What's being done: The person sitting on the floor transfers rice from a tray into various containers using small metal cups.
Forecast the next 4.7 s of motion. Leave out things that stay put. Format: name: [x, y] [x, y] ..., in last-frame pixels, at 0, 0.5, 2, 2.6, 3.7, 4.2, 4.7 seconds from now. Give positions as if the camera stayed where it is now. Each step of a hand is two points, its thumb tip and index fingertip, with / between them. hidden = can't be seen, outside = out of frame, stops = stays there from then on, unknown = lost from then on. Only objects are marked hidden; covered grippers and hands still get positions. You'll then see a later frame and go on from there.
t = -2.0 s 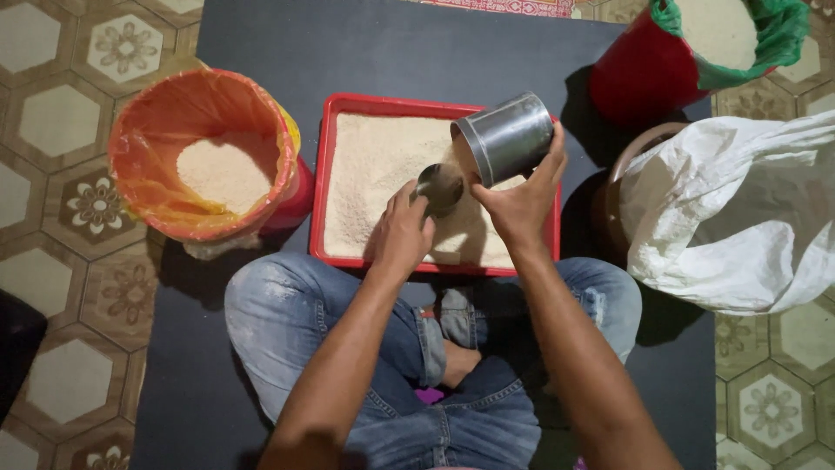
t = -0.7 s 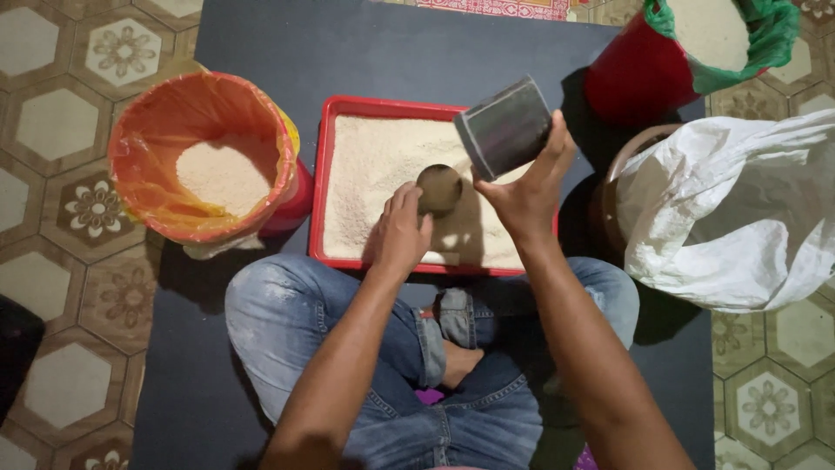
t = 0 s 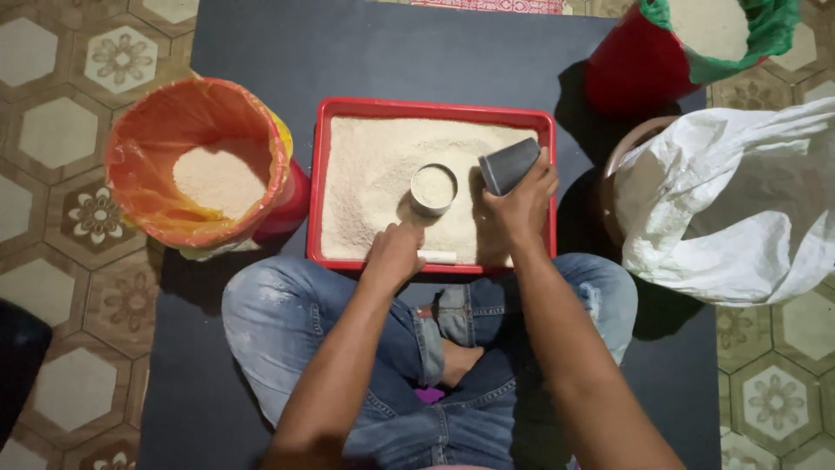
large metal cup: [509, 166] [499, 170] [510, 155] [510, 151] [471, 143] [529, 174] [528, 197]
white leveling tube: [425, 256] [426, 255] [432, 224] [422, 190] [403, 178] [403, 177] [405, 168]
left hand: [422, 262]/[417, 245] [420, 261]/[413, 242] [425, 236]/[426, 216] [422, 211]/[412, 189] [408, 208]/[401, 192] [412, 203]/[399, 188] [411, 199]/[395, 177]
right hand: [484, 195]/[545, 147] [477, 184]/[527, 166] [500, 160]/[542, 157] [488, 167]/[555, 147] [448, 191]/[514, 130] [499, 203]/[573, 157] [503, 214]/[573, 175]

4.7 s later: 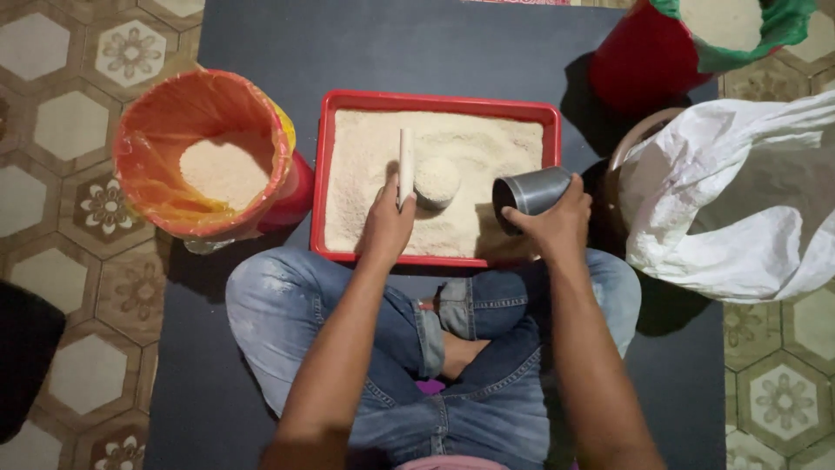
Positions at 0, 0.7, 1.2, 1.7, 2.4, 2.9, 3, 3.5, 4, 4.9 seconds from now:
large metal cup: [531, 196] [516, 191] stops
white leveling tube: [406, 166] [423, 175] [439, 191] [415, 165] [447, 194] [417, 166] [414, 169] [447, 201] [446, 243] [439, 251]
left hand: [412, 198]/[396, 176] [416, 201]/[408, 177] [429, 213]/[429, 189] [409, 194]/[401, 169] [431, 215]/[436, 192] [413, 196]/[409, 170] [408, 194]/[402, 171] [431, 218]/[436, 197] [429, 250]/[437, 235] [424, 233]/[425, 232]
right hand: [505, 213]/[577, 173] [489, 212]/[555, 174] stops

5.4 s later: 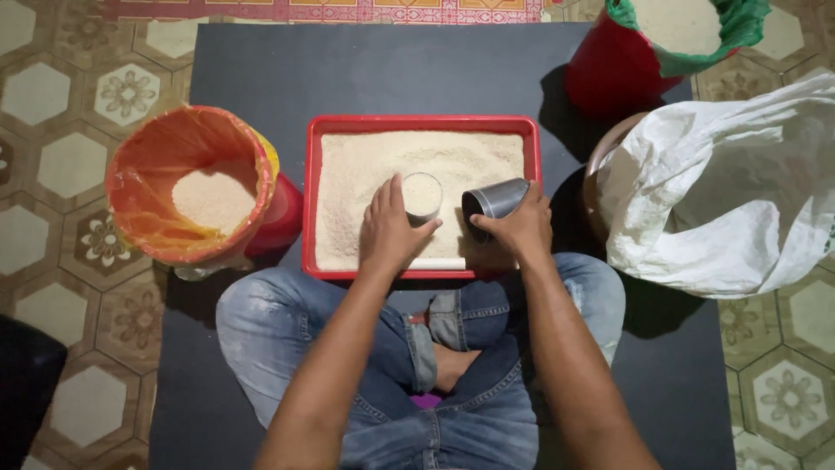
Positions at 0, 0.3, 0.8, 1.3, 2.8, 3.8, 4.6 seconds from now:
large metal cup: [494, 204] [493, 205] [494, 204] [493, 205] [493, 204] [417, 148] [462, 186]
small metal cup: [420, 197] [422, 195] [353, 148] [193, 160] [249, 151] [381, 219] [410, 200]
left hand: [439, 225]/[396, 176] [442, 216]/[401, 171] [379, 159]/[307, 123] [179, 156]/[132, 156] [247, 136]/[189, 129] [394, 228]/[344, 204] [435, 215]/[386, 202]
right hand: [469, 221]/[532, 184] [470, 223]/[530, 185] [470, 222]/[528, 185] [474, 222]/[532, 182] [469, 219]/[528, 185] [432, 191]/[429, 120] [445, 210]/[485, 174]

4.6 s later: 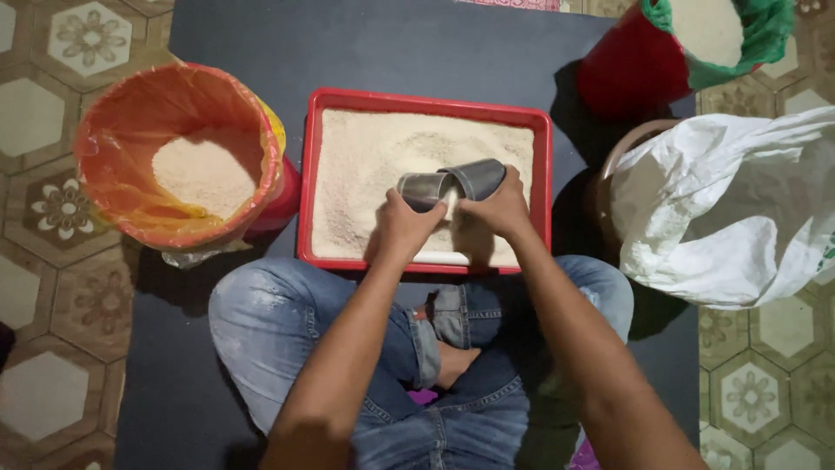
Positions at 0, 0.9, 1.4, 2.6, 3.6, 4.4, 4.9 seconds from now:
large metal cup: [474, 179] [512, 161] [519, 160] [504, 160] [494, 163] stops
small metal cup: [423, 191] [419, 204] [433, 190] [439, 202] stops
left hand: [451, 210]/[396, 191] [434, 238]/[420, 204] [444, 220]/[448, 206] [448, 230]/[443, 225] [446, 230]/[437, 221] [442, 231]/[433, 224] [438, 234]/[428, 228]
right hand: [456, 203]/[497, 169] [515, 164]/[534, 177] [512, 169]/[548, 164] [478, 192]/[554, 151] [465, 202]/[543, 150] [463, 204]/[542, 147] [460, 207]/[539, 147]

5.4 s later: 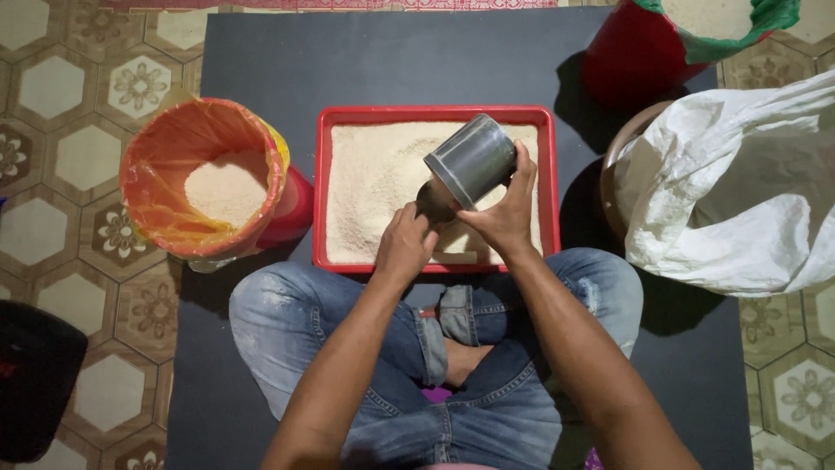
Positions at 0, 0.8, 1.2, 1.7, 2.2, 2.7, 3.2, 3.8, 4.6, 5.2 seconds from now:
large metal cup: [471, 161] [462, 164] [459, 165] [454, 168] [517, 144] [529, 156] [526, 159] [526, 161] [500, 183] [485, 189]
white leveling tube: [447, 257] [447, 257] [447, 257] [447, 257] [447, 257] [447, 257] [447, 257] [444, 258] [425, 200] [421, 202]
left hand: [434, 236]/[423, 233] [429, 242]/[421, 236] [425, 246]/[420, 233] [430, 239]/[424, 216] [441, 227]/[434, 220] [441, 227]/[431, 230] [435, 268]/[431, 253] [434, 267]/[434, 250] [425, 220]/[417, 197] [446, 236]/[410, 188]
right hand: [447, 206]/[519, 140] [444, 211]/[508, 141] [444, 215]/[505, 142] [436, 219]/[495, 148] [479, 183]/[559, 133] [494, 184]/[573, 145] [491, 183]/[568, 148] [489, 182]/[567, 148] [474, 213]/[532, 164] [458, 214]/[512, 175]

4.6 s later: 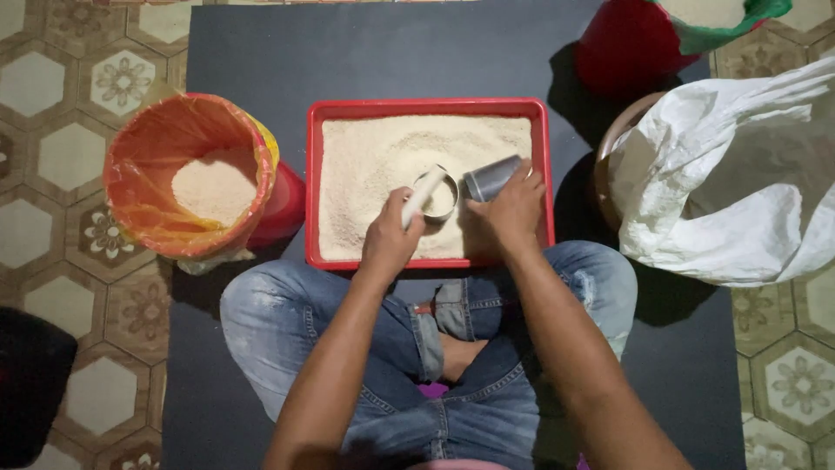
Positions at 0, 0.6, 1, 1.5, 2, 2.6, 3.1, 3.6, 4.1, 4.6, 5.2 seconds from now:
large metal cup: [494, 179] [479, 185] [471, 184] [479, 178] [475, 181] [483, 157] [450, 147] [432, 148] [477, 153] [490, 177] [480, 179]
small metal cup: [437, 198] [433, 199] [426, 198] [409, 196] stops
white leveling tube: [420, 197] [415, 199] [413, 192] [398, 186] [397, 188] [375, 184] [355, 167] [359, 179] [384, 173] [381, 170] [389, 171]
left hand: [420, 217]/[411, 194] [441, 232]/[404, 185] [437, 225]/[407, 179] [424, 221]/[392, 179] [425, 221]/[393, 179] [391, 201]/[375, 189] [369, 187]/[359, 170] [381, 204]/[371, 192] [404, 200]/[396, 188] [396, 198]/[384, 186] [394, 195]/[388, 178]
right hand: [469, 209]/[527, 159] [453, 210]/[507, 171] [448, 213]/[501, 169] [461, 207]/[514, 162] [456, 205]/[507, 167] [459, 184]/[532, 139] [439, 195]/[494, 118] [431, 201]/[472, 119] [455, 202]/[519, 130] [468, 216]/[528, 153] [457, 216]/[514, 153]

